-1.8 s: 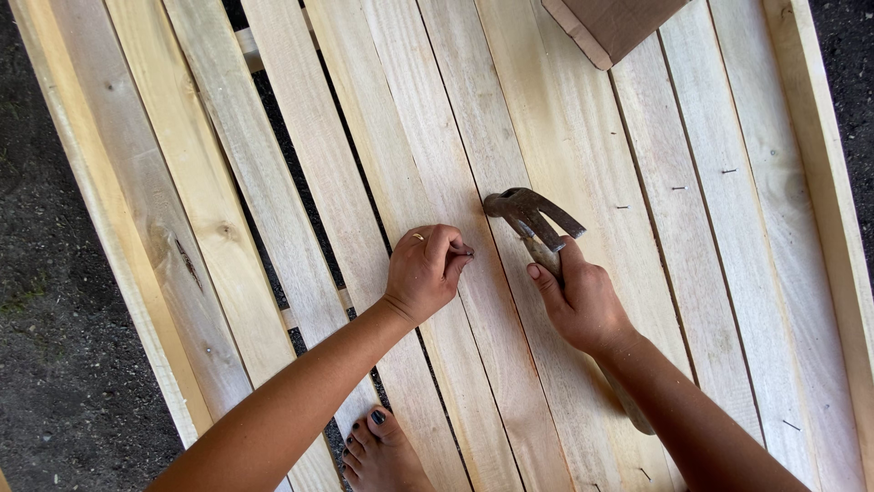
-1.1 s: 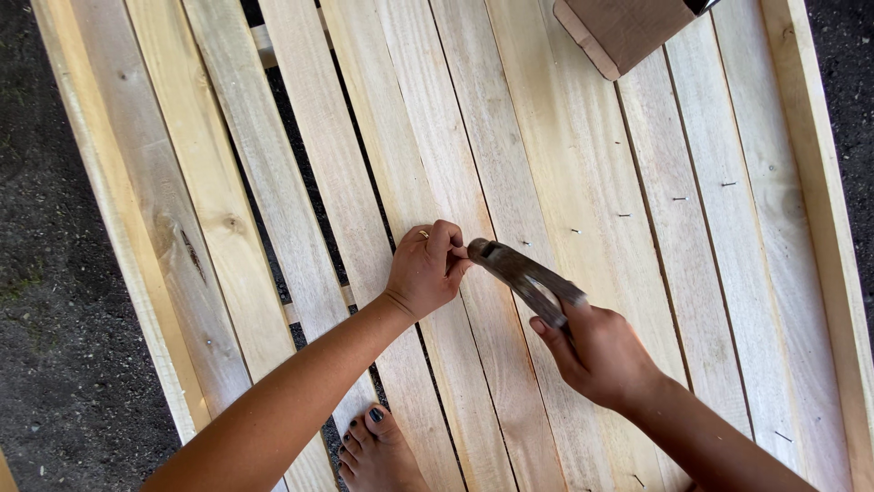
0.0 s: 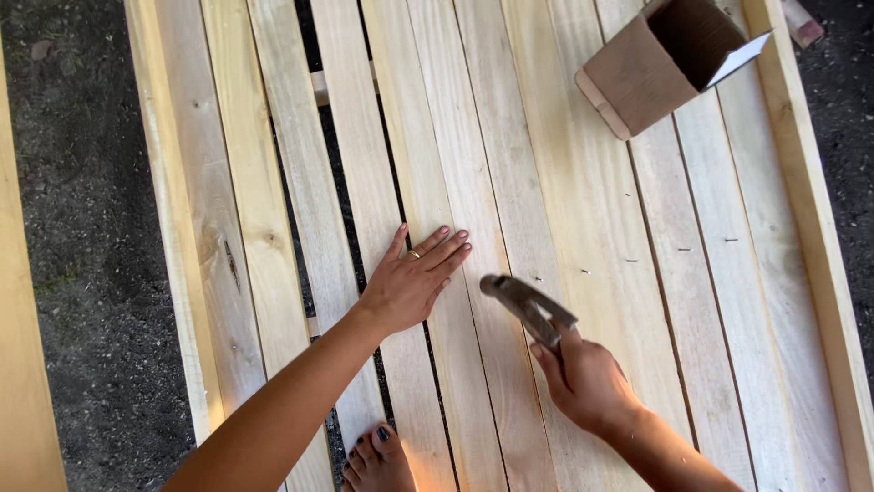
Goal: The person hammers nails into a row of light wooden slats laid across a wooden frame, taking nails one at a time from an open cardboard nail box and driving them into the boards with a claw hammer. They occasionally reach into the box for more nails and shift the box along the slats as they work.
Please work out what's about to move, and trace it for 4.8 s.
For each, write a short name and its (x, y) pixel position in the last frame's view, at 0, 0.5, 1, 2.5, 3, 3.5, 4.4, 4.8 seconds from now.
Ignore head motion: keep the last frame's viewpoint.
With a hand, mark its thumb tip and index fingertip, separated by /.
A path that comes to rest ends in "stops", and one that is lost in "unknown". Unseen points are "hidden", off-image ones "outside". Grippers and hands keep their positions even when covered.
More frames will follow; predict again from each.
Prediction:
claw hammer with wooden handle: (560, 335) (677, 250) (695, 277) (626, 146) (586, 67) (499, 222) (529, 243) (533, 247)
open cardboard nail box: (665, 64) (665, 64) (558, 63) (502, 132) (517, 67) (525, 66) stops
small steel nail: hidden hidden hidden hidden hidden (414, 297) (451, 303) (453, 300)
left hand: (445, 281)/(467, 247) (574, 88)/(590, 92) (565, 116)/(562, 121) (534, 88)/(528, 99) (468, 89)/(462, 97) (410, 303)/(413, 296) (451, 307)/(452, 307) (455, 305)/(451, 303)
right hand: (536, 343)/(549, 323) (658, 234)/(654, 254) (659, 267)/(667, 274) (604, 159)/(603, 146) (539, 111)/(562, 62) (478, 247)/(495, 233) (525, 265)/(524, 246) (531, 269)/(522, 247)

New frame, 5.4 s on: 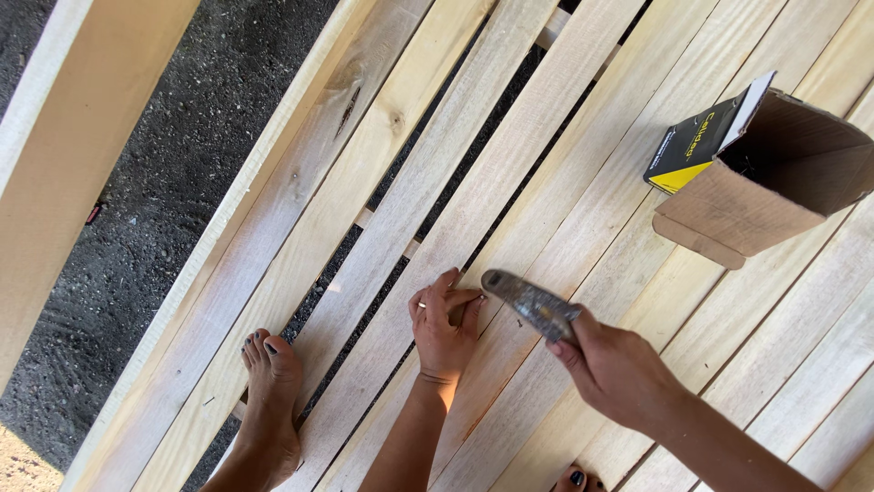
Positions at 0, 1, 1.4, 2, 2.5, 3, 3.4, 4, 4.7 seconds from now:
claw hammer with wooden handle: (563, 325) (724, 256) outside (807, 307) (742, 285) (628, 278) (539, 273) (529, 264) (529, 266)
open cardboard nail box: (754, 175) (754, 175) (754, 175) (682, 190) (681, 111) (663, 124) stops
small steel nail: hidden hidden hidden hidden hidden hidden (415, 256) (430, 271) (435, 271)
left hand: (478, 300)/(455, 275) (484, 201)/(487, 173) (777, 129)/(789, 116) (668, 158)/(668, 158) (680, 82)/(675, 90) (519, 131)/(521, 111) (416, 261)/(413, 255) (432, 271)/(431, 272) (437, 275)/(413, 254)
right hand: (560, 348)/(572, 340) (710, 261)/(703, 267) outside (816, 280)/(769, 280) (732, 259)/(712, 274) (610, 273)/(614, 290) (528, 283)/(544, 280) (519, 275)/(534, 268) (520, 277)/(533, 266)

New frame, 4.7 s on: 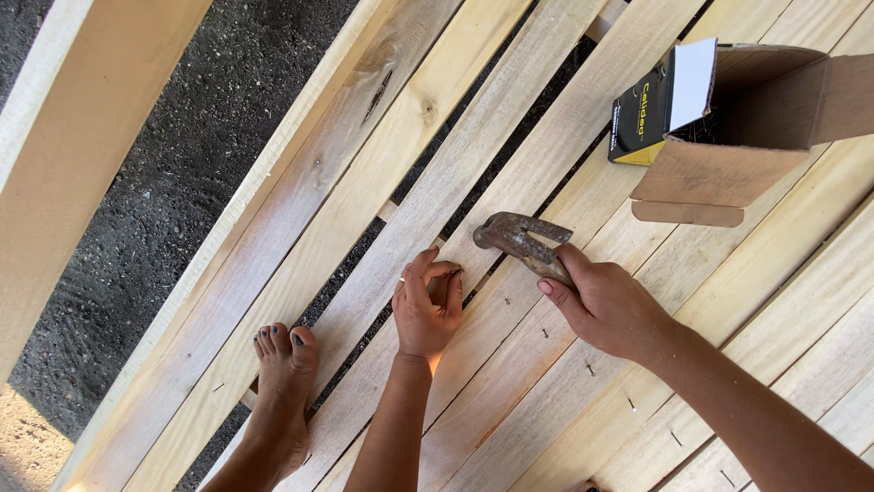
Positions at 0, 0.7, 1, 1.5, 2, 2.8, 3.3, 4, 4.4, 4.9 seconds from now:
claw hammer with wooden handle: (553, 271) (551, 272) (543, 288) (545, 293) (563, 293) (511, 210) (504, 207) (842, 253) (751, 264) (823, 282)
open cardboard nail box: (724, 133) (724, 133) (724, 133) (724, 133) (724, 133) (724, 133) (724, 133) (675, 140) (630, 146) (690, 146)
left hand: (456, 272)/(433, 250) (454, 275)/(429, 247) (456, 274)/(427, 247) (455, 272)/(423, 251) (416, 279)/(404, 256) (387, 303)/(361, 264) (389, 302)/(365, 262) (729, 62)/(724, 49) (634, 129)/(631, 118) (701, 74)/(709, 62)
right hand: (544, 281)/(558, 270) (542, 284)/(553, 267) (538, 308)/(549, 306) (542, 315)/(559, 305) (544, 315)/(553, 307) (507, 227)/(529, 229) (504, 224)/(529, 227) (791, 243)/(829, 220) (712, 256)/(730, 229) (766, 273)/(796, 240)

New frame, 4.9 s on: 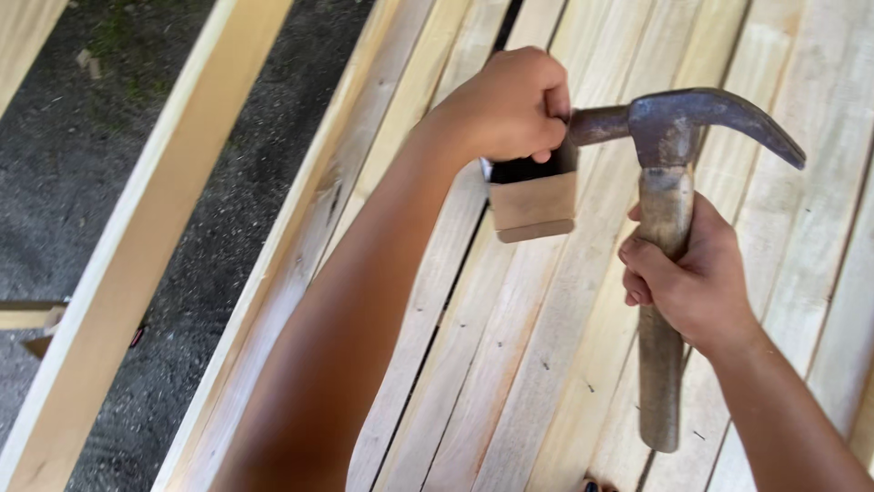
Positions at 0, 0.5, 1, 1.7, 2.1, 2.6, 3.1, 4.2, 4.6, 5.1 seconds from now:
claw hammer with wooden handle: (664, 239) (476, 287) (508, 291) (497, 293) (491, 292) (472, 290) (475, 302) (636, 138) (621, 206) (611, 211)
open cardboard nail box: (533, 189) (533, 189) (533, 189) (533, 189) (533, 189) (533, 189) (533, 189) (533, 189) (503, 181) (495, 193)
left hand: (534, 133)/(538, 125) (389, 291)/(384, 290) (401, 289)/(399, 292) (402, 294)/(400, 294) (404, 294)/(400, 296) (404, 293)/(402, 293) (384, 313)/(375, 296) (554, 153)/(565, 141) (557, 174)/(556, 167) (538, 189)/(534, 186)
right hand: (626, 245)/(636, 217) (469, 303)/(481, 284) (498, 307)/(505, 275) (488, 310)/(493, 274) (483, 310)/(494, 287) (471, 309)/(478, 283) (463, 322)/(479, 307) (601, 124)/(617, 120) (589, 200)/(598, 181) (581, 211)/(584, 190)

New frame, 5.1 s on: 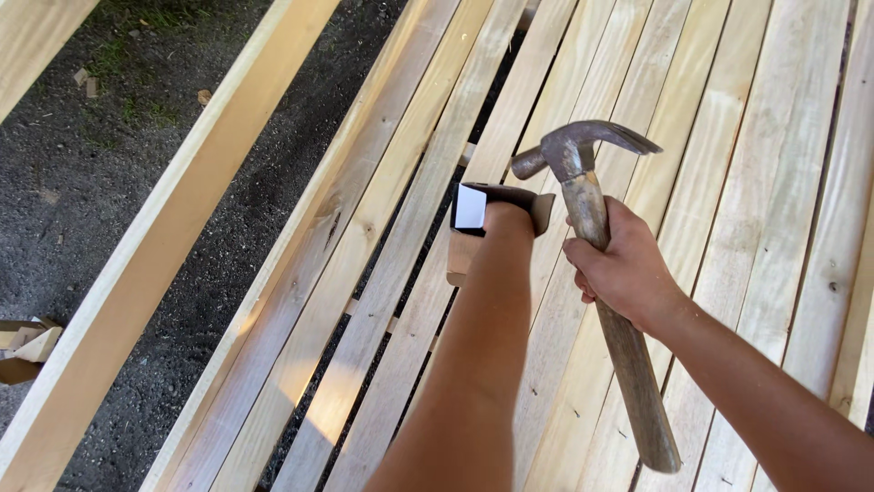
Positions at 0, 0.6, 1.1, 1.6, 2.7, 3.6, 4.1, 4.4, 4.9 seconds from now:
claw hammer with wooden handle: (595, 246) (585, 225) (461, 270) (473, 290) (475, 295) (479, 297) (408, 302) (419, 293) (427, 298)
open cardboard nail box: (485, 225) (526, 246) (536, 228) stops
left hand: (525, 223)/(521, 220) (545, 195)/(540, 202) (348, 319)/(357, 313) (343, 291)/(330, 272) (351, 300)/(336, 279) (359, 296)/(335, 292) (360, 295)/(335, 296) (361, 294)/(335, 294) (328, 310)/(322, 296)
right hand: (569, 244)/(571, 226) (548, 210)/(565, 208) (449, 284)/(466, 265) (465, 302)/(475, 280) (466, 307)/(475, 286) (466, 314)/(477, 289) (401, 316)/(411, 296) (415, 307)/(432, 296) (407, 314)/(421, 295)

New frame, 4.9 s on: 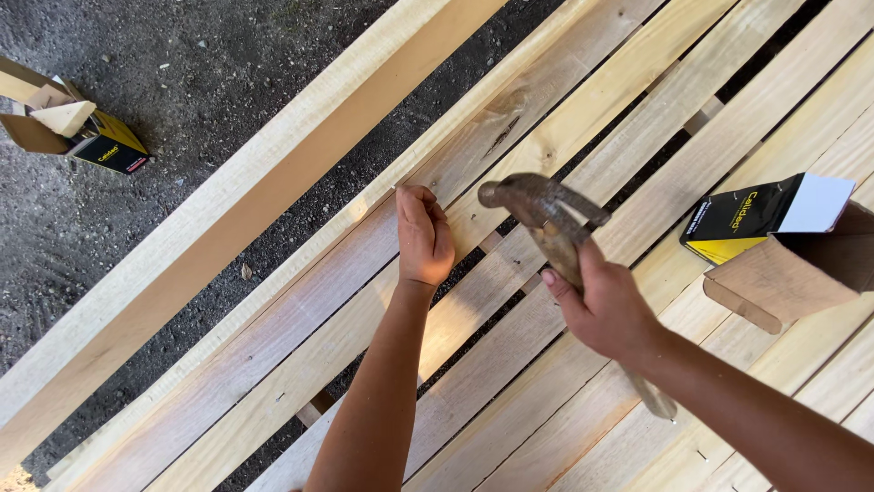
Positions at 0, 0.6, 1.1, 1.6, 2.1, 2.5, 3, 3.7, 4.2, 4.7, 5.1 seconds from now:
claw hammer with wooden handle: (571, 262) (619, 244) outside (852, 336) (840, 289) (775, 246) (783, 279) (778, 384) (779, 417) (777, 407) (779, 388)
open cardboard nail box: (781, 249) (781, 249) (781, 249) (671, 229) (692, 231) (729, 236) (729, 203) outside outside stops
left hand: (429, 220)/(434, 203) (426, 208)/(430, 196) (751, 246)/(761, 240) (669, 226)/(661, 215) (696, 219)/(683, 201) (692, 233)/(708, 204) (710, 229)/(735, 207) outside (869, 296)/outside (831, 283)/(831, 281) (795, 272)/(792, 272)
right hand: (543, 271)/(558, 254) (602, 260)/(627, 251) outside (825, 326)/(826, 303) (828, 258)/(824, 255) (764, 211)/(757, 217) (772, 248)/(765, 273) (772, 362)/(764, 370) (772, 398)/(767, 405) (770, 389)/(765, 396) (768, 363)/(762, 371)

